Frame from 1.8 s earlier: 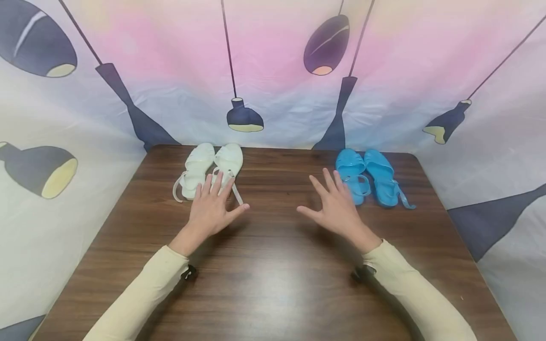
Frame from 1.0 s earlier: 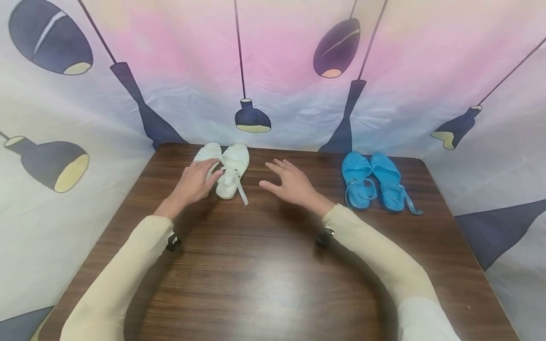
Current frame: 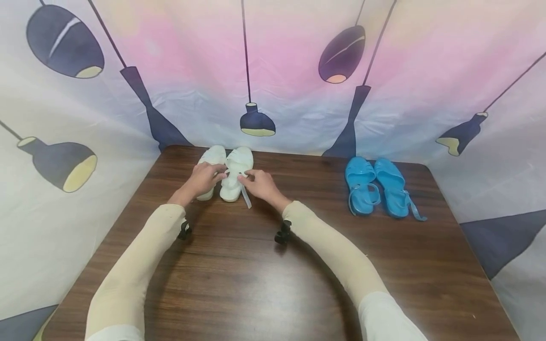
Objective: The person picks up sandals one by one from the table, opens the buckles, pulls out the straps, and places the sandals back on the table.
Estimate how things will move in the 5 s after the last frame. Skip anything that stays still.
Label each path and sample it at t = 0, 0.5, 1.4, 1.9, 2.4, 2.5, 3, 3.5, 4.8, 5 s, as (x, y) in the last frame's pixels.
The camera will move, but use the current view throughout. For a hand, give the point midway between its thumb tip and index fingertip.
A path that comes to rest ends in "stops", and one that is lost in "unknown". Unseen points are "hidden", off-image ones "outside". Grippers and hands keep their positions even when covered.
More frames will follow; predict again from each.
white sandal: (235, 174) (236, 174) (245, 181) (260, 183) (283, 194) (287, 197) (299, 211) (299, 216) stops
left hand: (218, 172) (221, 173) (231, 176) (246, 179) (270, 193) (274, 196) (286, 211) (287, 218) (305, 219) (306, 222)
right hand: (234, 174) (231, 178) (243, 179) (258, 182) (284, 196) (288, 199) (301, 215) (302, 224) (303, 227) (303, 229)

